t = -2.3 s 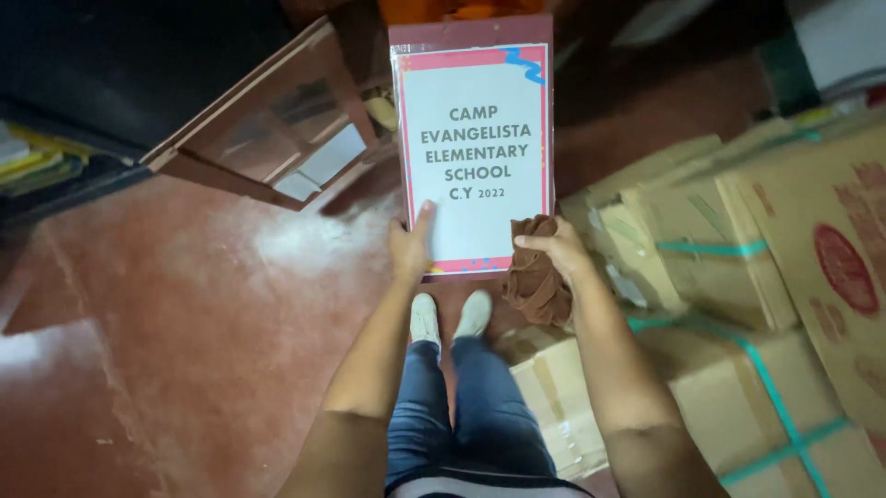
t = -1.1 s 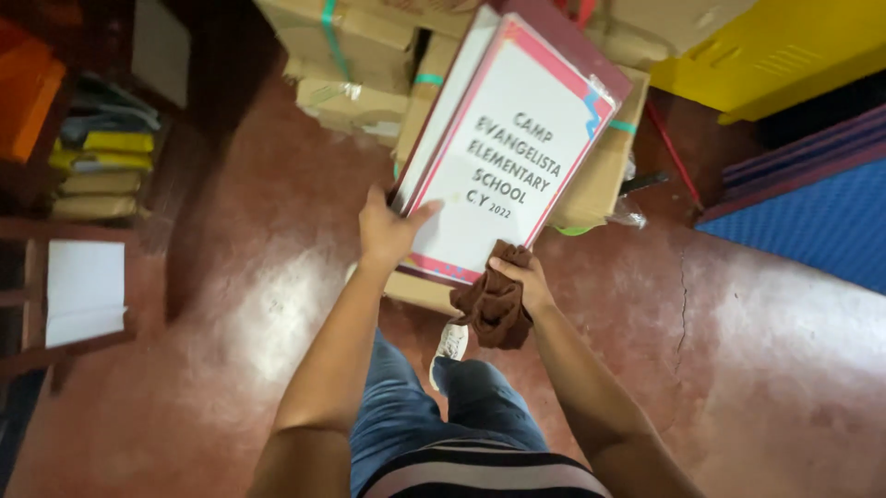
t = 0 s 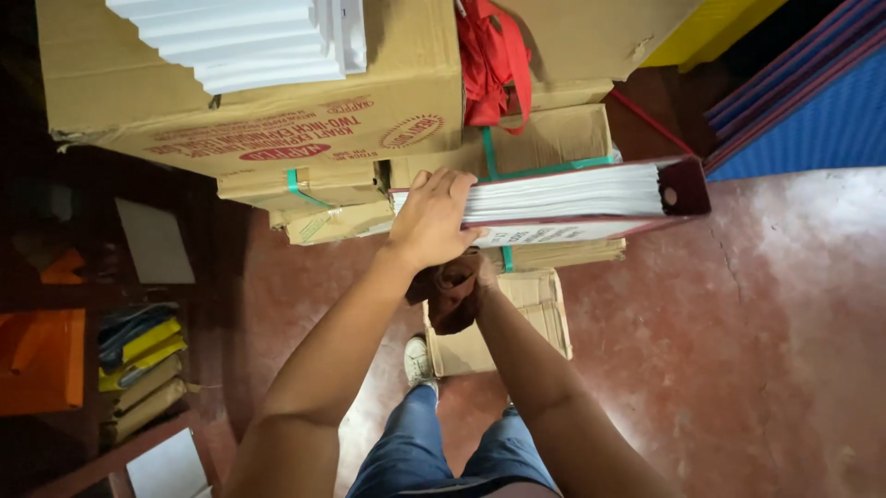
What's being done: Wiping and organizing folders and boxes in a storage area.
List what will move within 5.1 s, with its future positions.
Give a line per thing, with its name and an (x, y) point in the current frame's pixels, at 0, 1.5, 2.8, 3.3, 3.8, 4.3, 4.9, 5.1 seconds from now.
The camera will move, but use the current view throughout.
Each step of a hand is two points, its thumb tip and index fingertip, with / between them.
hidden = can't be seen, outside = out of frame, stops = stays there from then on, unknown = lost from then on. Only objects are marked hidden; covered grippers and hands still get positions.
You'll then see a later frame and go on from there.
maroon ring binder with white school label: (551, 205) (533, 226) (528, 221) (538, 223) (533, 225) (546, 223) stops
brown cloth: (448, 290) (715, 266) (649, 192) (535, 197) (548, 199) (465, 213) (548, 204) (670, 236)
left hand: (479, 231)/(474, 182) (519, 236)/(485, 189) (518, 233)/(490, 184) (502, 235)/(484, 180) (444, 239)/(395, 181) (428, 241)/(395, 180) (516, 237)/(509, 187) (535, 248)/(541, 195)
right hand: (486, 273)/(487, 265) (785, 249)/(791, 229) (633, 218)/(640, 188) (540, 225)/(526, 205) (545, 228)/(528, 209) (476, 256)/(448, 227) (557, 250)/(536, 222) (654, 258)/(664, 228)

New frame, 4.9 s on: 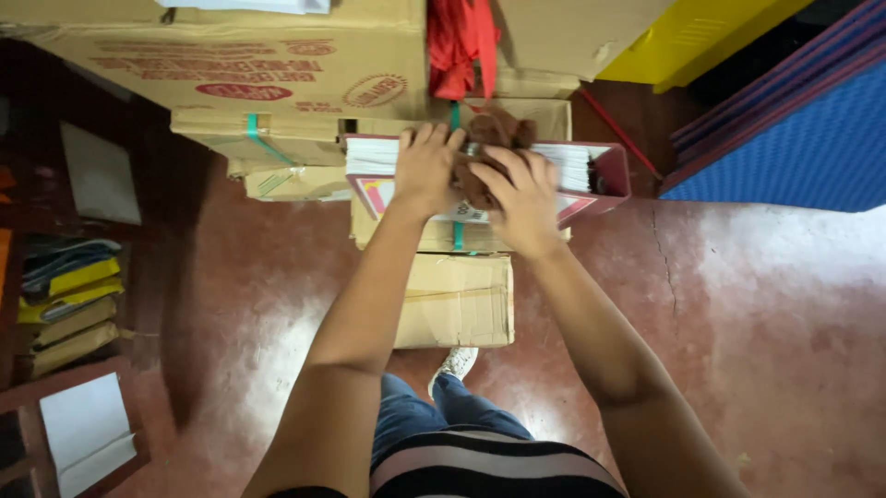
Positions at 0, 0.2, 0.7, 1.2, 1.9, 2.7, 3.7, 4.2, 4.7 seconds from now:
maroon ring binder with white school label: (487, 177) (493, 181) (487, 197) (561, 151) (478, 143) (480, 132) (500, 136) (454, 147) (462, 150)
brown cloth: (491, 152) (603, 194) (585, 254) (670, 194) (553, 112) (465, 84) (406, 98) (555, 63) (352, 110)
left hand: (465, 191)/(462, 138) (482, 204)/(493, 150) (525, 214)/(544, 177) (535, 189)/(515, 127) (423, 189)/(390, 121) (432, 157)/(379, 73) (417, 161)/(370, 73) (415, 166)/(367, 85) (379, 125)/(340, 79)
right hand: (498, 202)/(476, 167) (588, 218)/(596, 184) (616, 230)/(613, 239) (680, 173)/(691, 163) (518, 128)/(544, 71) (441, 115)/(461, 57) (369, 131)/(366, 86) (532, 43)/outside (345, 155)/(362, 84)

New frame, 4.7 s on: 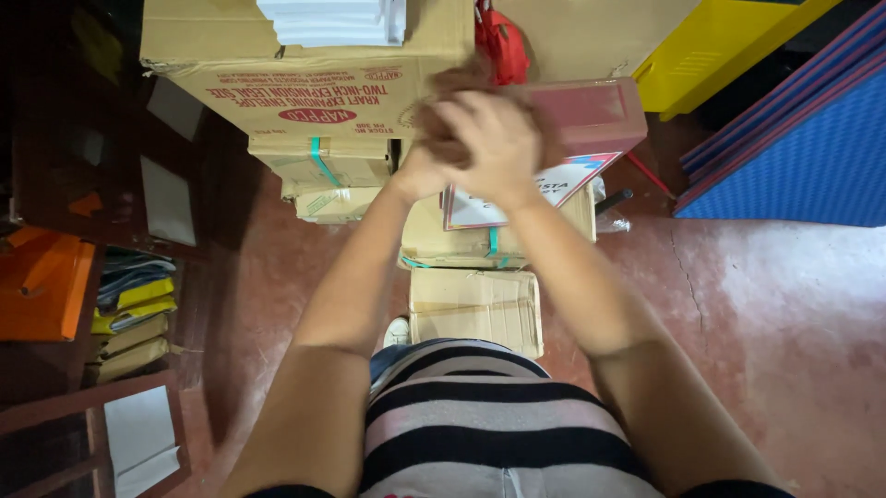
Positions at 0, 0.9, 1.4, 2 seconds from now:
maroon ring binder with white school label: (543, 147) (543, 148) (540, 146) (524, 150)
brown cloth: (464, 113) (476, 115) (501, 113) (623, 101)
left hand: (476, 128)/(448, 93) (438, 135)/(458, 126) (471, 172)/(451, 97) (464, 173)/(450, 100)
right hand: (456, 148)/(472, 94) (448, 166)/(453, 115) (463, 142)/(483, 99) (607, 112)/(630, 81)

